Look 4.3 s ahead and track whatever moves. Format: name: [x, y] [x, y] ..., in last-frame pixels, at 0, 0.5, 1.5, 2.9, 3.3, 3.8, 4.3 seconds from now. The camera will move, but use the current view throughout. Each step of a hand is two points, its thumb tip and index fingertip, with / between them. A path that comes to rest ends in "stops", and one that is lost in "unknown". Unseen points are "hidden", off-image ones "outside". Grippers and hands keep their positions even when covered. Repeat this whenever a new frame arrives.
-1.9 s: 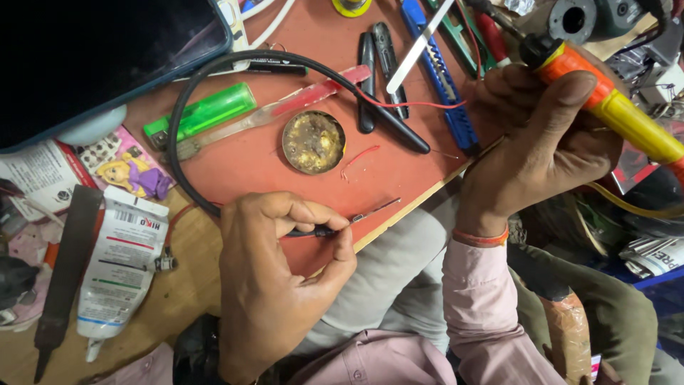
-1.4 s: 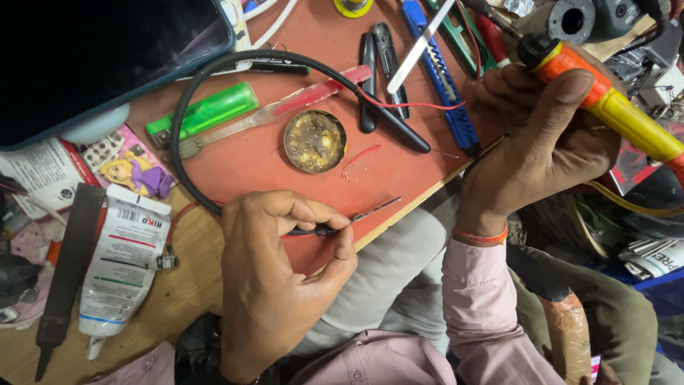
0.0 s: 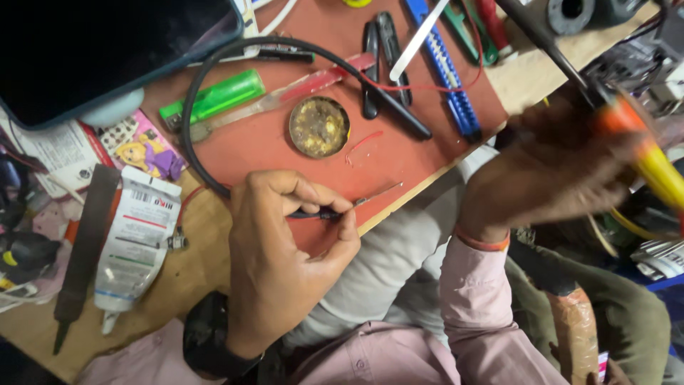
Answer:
orange and yellow soldering iron: [604, 107] [511, 261] [479, 274] [479, 273] [480, 273] [479, 272] [496, 268]
black neckband with wires and small circuit board: [214, 57] [230, 64] [232, 61] [228, 63] stops
right hand: [637, 144]/[597, 113] [545, 281]/[520, 250] [502, 296]/[496, 264] [503, 297]/[497, 261] [504, 299]/[498, 263] [503, 298]/[497, 263] [524, 296]/[510, 258]

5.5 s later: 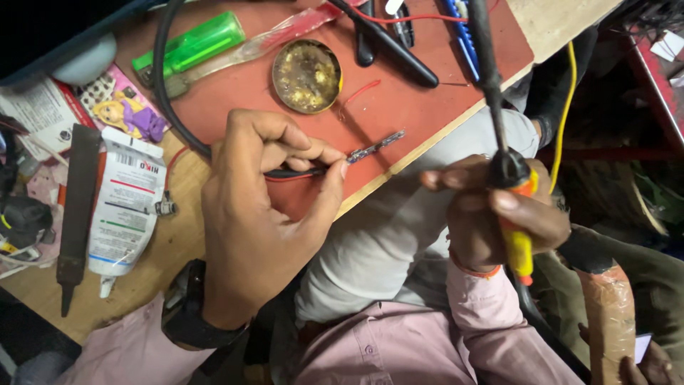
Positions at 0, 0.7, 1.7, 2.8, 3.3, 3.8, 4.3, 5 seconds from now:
orange and yellow soldering iron: [509, 166] [444, 123] [421, 127] [447, 125] [470, 163] [531, 249] [543, 294] [502, 274]
black neckband with wires and small circuit board: [168, 15] [172, 2] [154, 37] [154, 52] [151, 57] [150, 68] [148, 87] [152, 100]
left hand: [336, 162]/[296, 147] [331, 172]/[328, 161] [326, 174]/[314, 157] [324, 173]/[315, 162] [328, 170]/[318, 161] [325, 174]/[315, 165] [322, 177]/[309, 175] [323, 177]/[310, 175]
right hand: [497, 200]/[513, 190] [379, 151]/[415, 147] [352, 159]/[381, 149] [363, 159]/[410, 146] [384, 214]/[451, 184] [570, 282]/[565, 236] [551, 255]/[580, 246] [522, 319]/[518, 263]

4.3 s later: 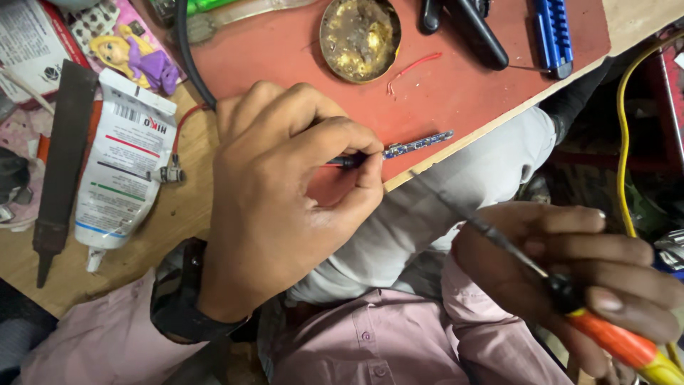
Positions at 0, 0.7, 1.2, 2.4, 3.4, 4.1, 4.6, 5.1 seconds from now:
orange and yellow soldering iron: [571, 302] [541, 281] [537, 278] stops
black neckband with wires and small circuit board: [181, 19] [183, 38] [183, 39] [188, 51] [193, 56] [203, 48] stops
right hand: [584, 263]/[617, 258] [560, 330]/[561, 272] [558, 341]/[559, 271] [568, 352]/[561, 286] [563, 348]/[566, 276] [562, 340]/[559, 278] [553, 341]/[544, 272] [561, 341]/[564, 276]

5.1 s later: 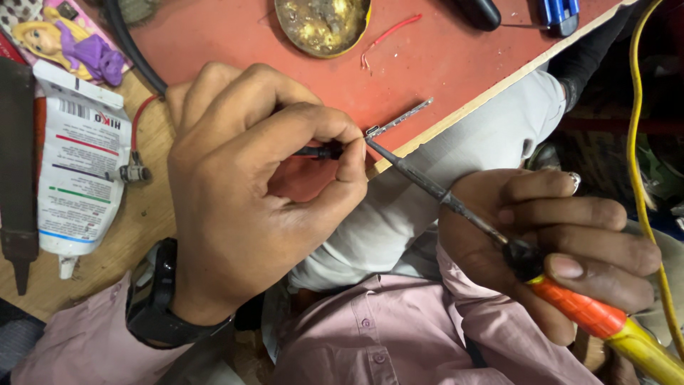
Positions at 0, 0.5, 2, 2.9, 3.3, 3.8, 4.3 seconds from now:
orange and yellow soldering iron: [532, 271] [540, 270] [568, 263] [524, 268] stops
left hand: [361, 149]/[349, 144] [359, 150]/[348, 144] [355, 146]/[350, 128] stops
right hand: [563, 336]/[567, 265] [570, 341]/[570, 264] [596, 334]/[594, 262] [552, 336]/[554, 262] [542, 334]/[550, 263] [557, 340]/[558, 262] [549, 340]/[555, 264]

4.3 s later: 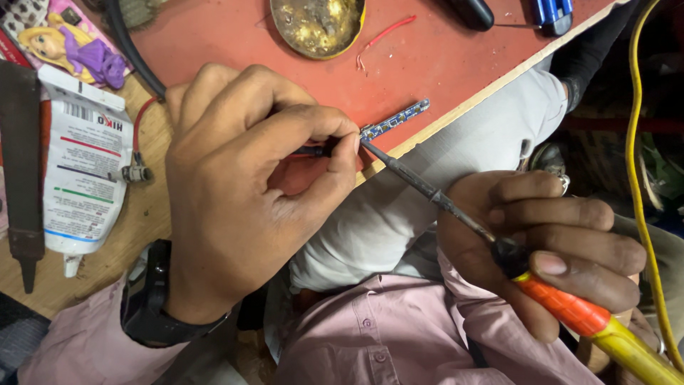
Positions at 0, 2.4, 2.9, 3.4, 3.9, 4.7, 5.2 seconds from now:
black neckband with wires and small circuit board: [115, 21] hidden outside outside outside outside hidden
left hand: [353, 146]/[342, 132] [241, 277]/[211, 272] [288, 243]/[282, 206] [306, 241]/[281, 217] [318, 244]/[311, 217] [298, 236]/[300, 210] [378, 260]/[353, 211]

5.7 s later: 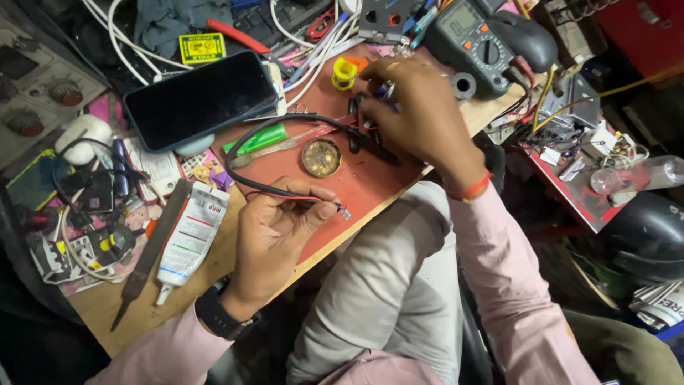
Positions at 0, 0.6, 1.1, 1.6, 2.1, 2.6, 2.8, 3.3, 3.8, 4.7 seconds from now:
black neckband with wires and small circuit board: [248, 136] [245, 137] [249, 135] [245, 139] [244, 137] [234, 142] [229, 141] [230, 138] [235, 137] [239, 138]
black hollow plastic casing half: [371, 105] [379, 90] [379, 123] [365, 186] [356, 201] [357, 207] [356, 209] [357, 212] [361, 215] [364, 218]
left hand: [328, 210]/[326, 195] [323, 209]/[317, 196] [322, 204]/[318, 193] [320, 204]/[314, 192] [322, 203]/[313, 189] [324, 203]/[313, 185] [320, 204]/[311, 183] [324, 209]/[316, 189] [329, 213]/[322, 193] [333, 220]/[323, 198]
right hand: [368, 108]/[370, 78] [394, 67]/[383, 52] [414, 131]/[413, 119] [387, 197]/[395, 186] [379, 209]/[386, 199] [376, 220]/[384, 211] [373, 226]/[381, 216] [375, 225]/[384, 216] [383, 226]/[390, 216] [384, 228]/[391, 219]

